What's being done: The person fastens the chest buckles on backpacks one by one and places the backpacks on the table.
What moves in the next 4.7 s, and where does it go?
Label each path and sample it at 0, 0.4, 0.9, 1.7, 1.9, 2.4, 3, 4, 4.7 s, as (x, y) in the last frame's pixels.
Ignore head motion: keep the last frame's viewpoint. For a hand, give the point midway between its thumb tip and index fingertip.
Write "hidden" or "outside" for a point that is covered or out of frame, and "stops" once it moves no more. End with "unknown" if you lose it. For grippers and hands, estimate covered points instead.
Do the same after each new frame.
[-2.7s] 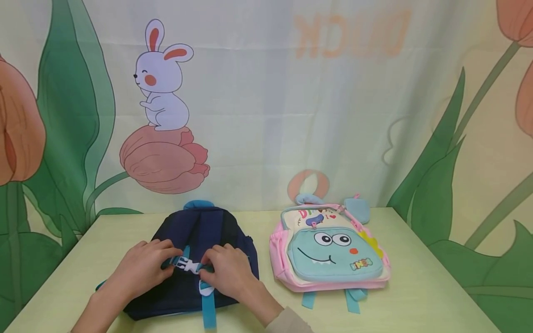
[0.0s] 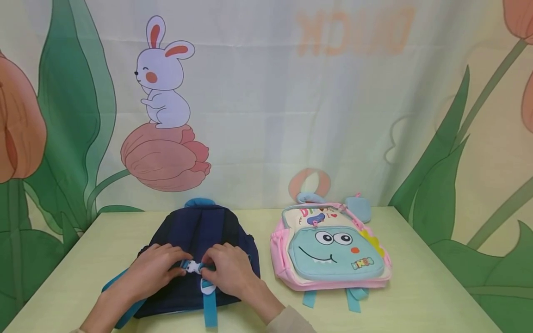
left hand: (196, 259) (196, 260) (196, 260) (197, 260) (199, 260) (204, 260) (216, 267) (243, 270) (287, 261)
right hand: (208, 259) (208, 259) (208, 259) (211, 254) (213, 253) (225, 241) (248, 236) (293, 231) (323, 228)

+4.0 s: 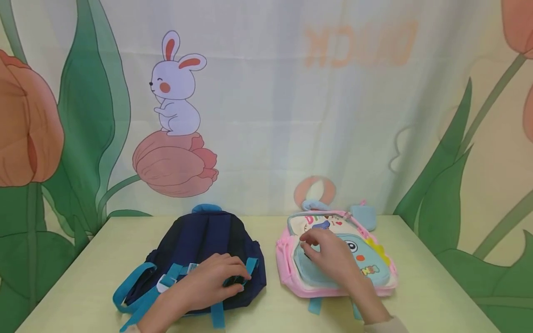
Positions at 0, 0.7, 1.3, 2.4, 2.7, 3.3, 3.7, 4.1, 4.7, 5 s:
left hand: (249, 276) (292, 267) (298, 267) (295, 268) (294, 266) (296, 264) (299, 255) (301, 244) (305, 229) (305, 223)
right hand: (299, 237) (329, 235) (343, 237) (353, 245) (352, 245) (352, 245) (354, 245) (353, 244) stops

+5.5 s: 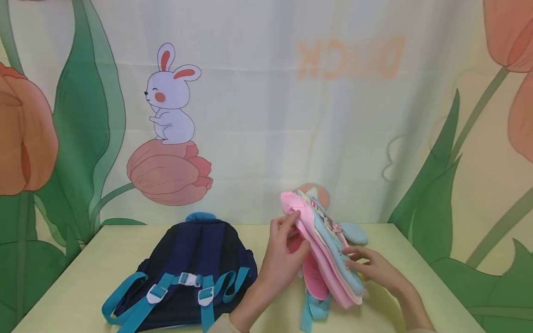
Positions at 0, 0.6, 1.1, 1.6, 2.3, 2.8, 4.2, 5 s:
pink cartoon backpack: (322, 249) (316, 244) (312, 239) (311, 238) (311, 237) (313, 237) (314, 238) (318, 238)
right hand: (338, 249) (329, 249) (322, 248) (330, 246) (354, 232) (337, 201) (305, 191) (311, 190)

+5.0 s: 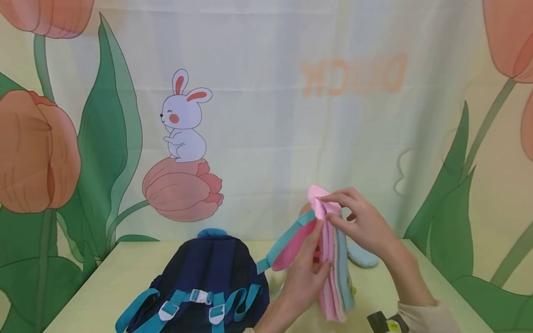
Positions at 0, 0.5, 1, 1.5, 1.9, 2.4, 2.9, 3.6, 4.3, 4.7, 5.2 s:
pink cartoon backpack: (330, 255) (336, 255) (351, 257) (353, 258) (357, 256) (359, 261) (356, 266) (346, 276) (341, 284) stops
left hand: (324, 234) (332, 245) (342, 265) (342, 265) (340, 267) (340, 270) (336, 279) (312, 262) (310, 271) stops
right hand: (321, 205) (335, 205) (365, 213) (382, 220) (389, 224) (392, 228) (395, 237) (384, 254) (390, 281) (390, 284) (388, 276)

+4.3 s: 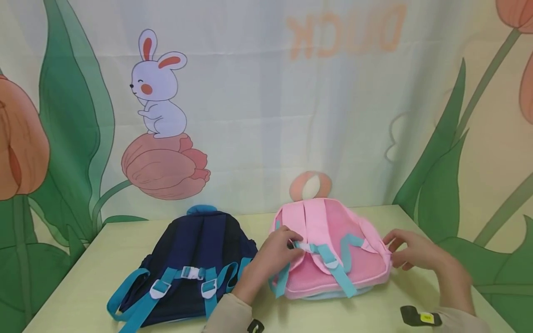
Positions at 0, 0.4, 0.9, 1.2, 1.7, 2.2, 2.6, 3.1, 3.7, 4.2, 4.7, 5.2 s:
right hand: (376, 243) (376, 246) (374, 239) (366, 233) (337, 227) (315, 234) (308, 239) (307, 248) (310, 245) (312, 239) stops

